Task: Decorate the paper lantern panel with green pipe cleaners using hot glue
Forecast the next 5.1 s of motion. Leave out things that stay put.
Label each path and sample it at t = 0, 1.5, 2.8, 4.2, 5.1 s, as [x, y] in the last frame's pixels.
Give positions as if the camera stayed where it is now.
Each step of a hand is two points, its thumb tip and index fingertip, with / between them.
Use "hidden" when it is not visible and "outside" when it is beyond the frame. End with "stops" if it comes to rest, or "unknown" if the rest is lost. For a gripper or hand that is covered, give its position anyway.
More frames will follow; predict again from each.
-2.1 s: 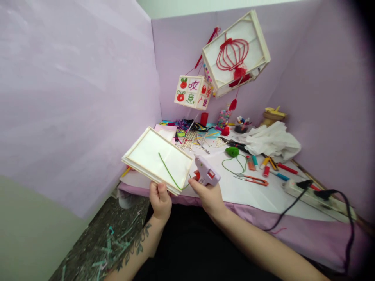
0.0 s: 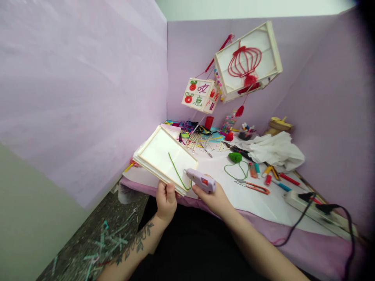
triangular wood-framed paper lantern: [166, 159] [165, 160] [163, 158] [190, 153] [192, 153]
lavender hot glue gun: [201, 182] [200, 181] [243, 164] [220, 178] [229, 178]
short green pipe cleaner: [178, 173] [178, 174] [175, 172] [193, 169] [195, 168]
left hand: [170, 184]/[172, 188] [170, 183]/[172, 187] [167, 182]/[168, 186] [178, 179]/[178, 182] [220, 180]/[220, 182]
right hand: [192, 187]/[196, 184] [191, 186]/[191, 180] [234, 165]/[231, 169] [224, 183]/[224, 181] [220, 182]/[226, 181]

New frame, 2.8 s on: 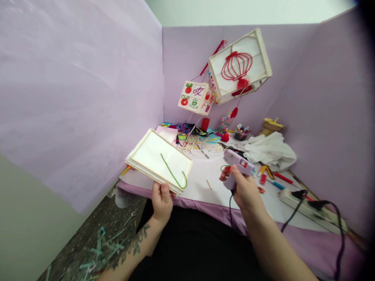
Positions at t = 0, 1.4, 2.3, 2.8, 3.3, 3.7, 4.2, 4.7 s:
triangular wood-framed paper lantern: [159, 161] [187, 155] [188, 155] [188, 155] [188, 155] [188, 155] [187, 155] [171, 155]
lavender hot glue gun: [237, 165] [216, 179] [225, 179] [215, 180] [215, 180] [225, 182] [223, 178] [211, 168]
short green pipe cleaner: [172, 174] [189, 171] [192, 170] [192, 170] [192, 170] [192, 170] [190, 169] [181, 169]
left hand: [164, 184]/[165, 188] [175, 181]/[175, 184] [216, 180]/[216, 183] [219, 195]/[231, 191] [214, 188]/[221, 182] [181, 179]/[171, 176] [184, 174]/[180, 181] [170, 172]/[170, 181]
right hand: [229, 166]/[226, 170] [221, 184]/[220, 182] [217, 183]/[222, 182] [213, 191]/[214, 176] [212, 189]/[212, 176] [227, 190]/[229, 166] [227, 189]/[231, 170] [211, 180]/[221, 163]

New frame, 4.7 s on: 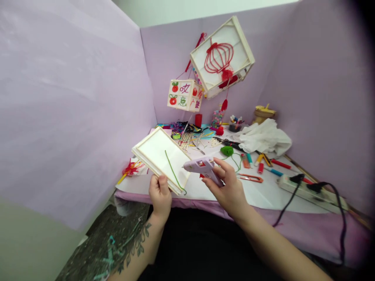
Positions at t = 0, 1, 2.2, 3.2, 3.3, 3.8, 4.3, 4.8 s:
triangular wood-framed paper lantern: [162, 159] [155, 164] stops
lavender hot glue gun: [203, 167] [190, 171] [189, 174] [189, 177] [189, 178] [191, 180] [193, 182] [193, 184]
right hand: [204, 179]/[212, 160] [198, 180]/[206, 162] [198, 182]/[205, 166] [199, 185]/[205, 168] [199, 185]/[205, 169] [201, 188]/[206, 172] [203, 191]/[208, 174] [204, 192]/[208, 176]

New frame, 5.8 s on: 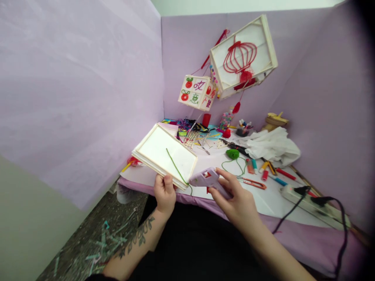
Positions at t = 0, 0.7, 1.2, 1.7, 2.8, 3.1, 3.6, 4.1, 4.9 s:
lavender hot glue gun: [207, 179] [211, 178] [220, 172] [225, 179] stops
left hand: [167, 176]/[168, 182] [165, 173]/[165, 180] [161, 172]/[163, 179] [160, 170]/[161, 176] [167, 175]/[168, 181] stops
right hand: [212, 189]/[215, 171] [216, 182]/[211, 167] [225, 172]/[227, 165] [188, 191]/[189, 188] [186, 163]/[183, 160] [184, 163]/[185, 159] [184, 163]/[185, 156] [192, 158]/[190, 157] [193, 172]/[186, 168]

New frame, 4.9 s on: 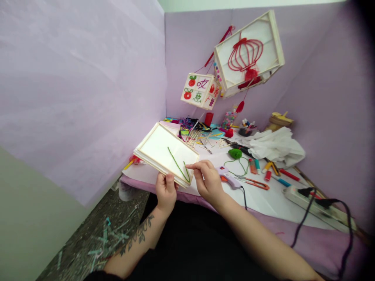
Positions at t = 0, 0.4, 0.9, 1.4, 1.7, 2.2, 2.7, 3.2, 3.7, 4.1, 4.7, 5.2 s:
right hand: [196, 170]/[189, 167] [197, 172]/[190, 169] [197, 174]/[190, 174] [200, 176]/[192, 175] [200, 178]/[192, 177] [200, 180]/[194, 180] [199, 181]/[193, 182] [199, 181]/[194, 181] [194, 181]/[190, 182] [195, 180]/[190, 182] stops

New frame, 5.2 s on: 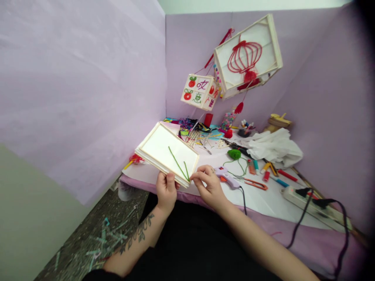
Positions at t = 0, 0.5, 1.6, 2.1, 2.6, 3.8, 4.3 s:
right hand: [195, 178]/[190, 180] [194, 177]/[189, 179] [194, 174]/[188, 173] [193, 172]/[187, 172] [194, 171]/[188, 171] [198, 170]/[196, 167] [192, 171]/[188, 164]

